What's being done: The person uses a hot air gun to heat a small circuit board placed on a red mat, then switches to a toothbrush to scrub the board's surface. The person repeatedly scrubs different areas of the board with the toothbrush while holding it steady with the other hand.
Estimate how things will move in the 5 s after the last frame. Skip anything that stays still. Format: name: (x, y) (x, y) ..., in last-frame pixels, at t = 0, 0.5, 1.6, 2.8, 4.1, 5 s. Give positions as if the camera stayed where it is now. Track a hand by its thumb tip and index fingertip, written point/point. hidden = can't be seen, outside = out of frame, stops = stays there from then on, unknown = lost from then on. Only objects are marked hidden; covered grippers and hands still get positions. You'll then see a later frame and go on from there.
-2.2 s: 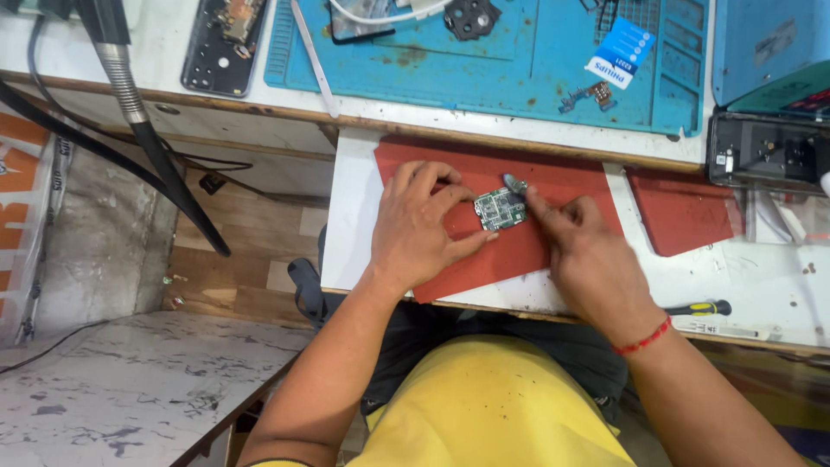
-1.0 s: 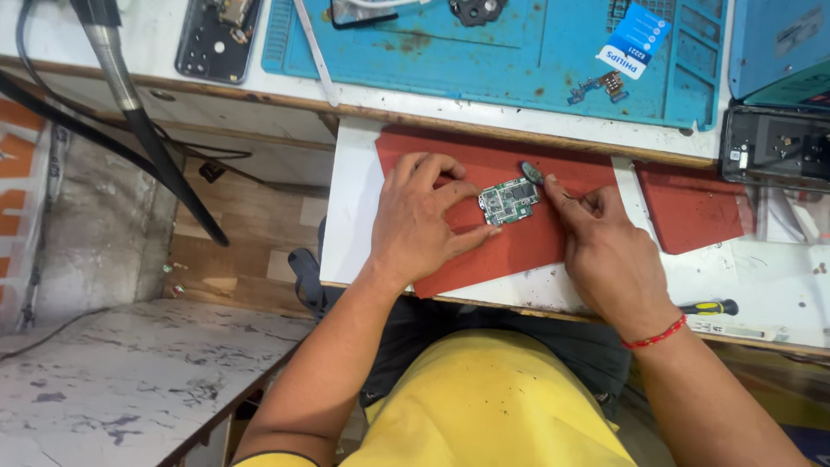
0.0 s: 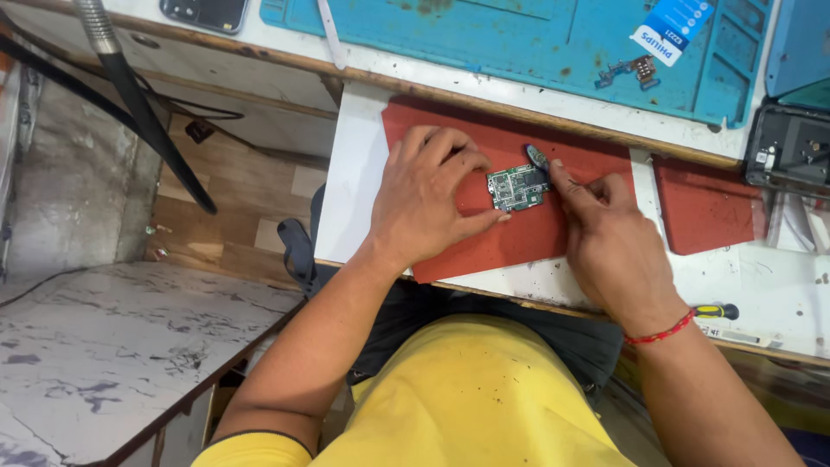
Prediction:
small green circuit board: (517, 188) (533, 196) (505, 202) (513, 199) (495, 187) (493, 194)
purple toothbrush: (546, 167) (528, 189) (540, 232) (519, 199) (500, 206) (496, 202)
left hand: (500, 221)/(483, 172) (502, 216)/(483, 163) (517, 236)/(506, 154) (517, 237)/(503, 169) (488, 220)/(469, 180) (486, 229)/(464, 187)
right hand: (573, 230)/(544, 179) (567, 225)/(535, 191) (578, 279)/(552, 234) (558, 253)/(527, 212) (545, 244)/(512, 196) (536, 244)/(502, 197)

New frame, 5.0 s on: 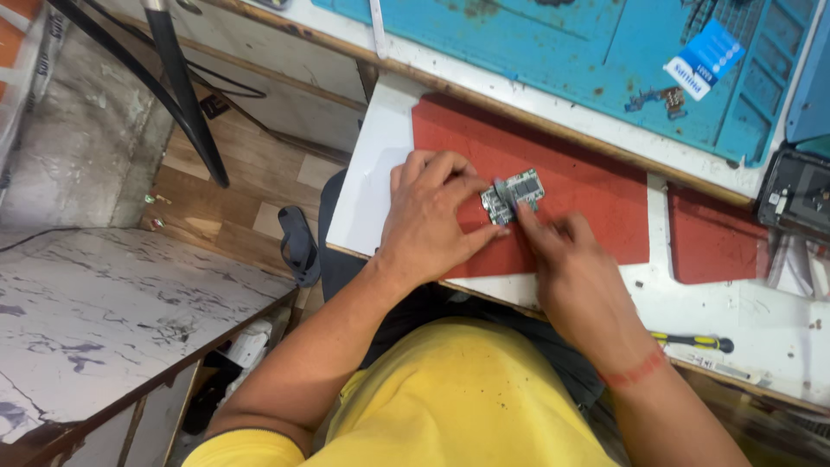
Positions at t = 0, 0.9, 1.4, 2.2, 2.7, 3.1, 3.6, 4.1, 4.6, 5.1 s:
purple toothbrush: (514, 206) (501, 213) (510, 213) (530, 198) (544, 186) (515, 212) (522, 201) (509, 206) (514, 198) (537, 177)
right hand: (548, 252)/(520, 201) (546, 255)/(515, 210) (561, 253)/(528, 205) (577, 252)/(546, 194) (572, 237)/(547, 188) (571, 258)/(534, 206) (572, 249)/(538, 195) (561, 248)/(525, 198) (569, 240)/(532, 190) (562, 225)/(539, 176)

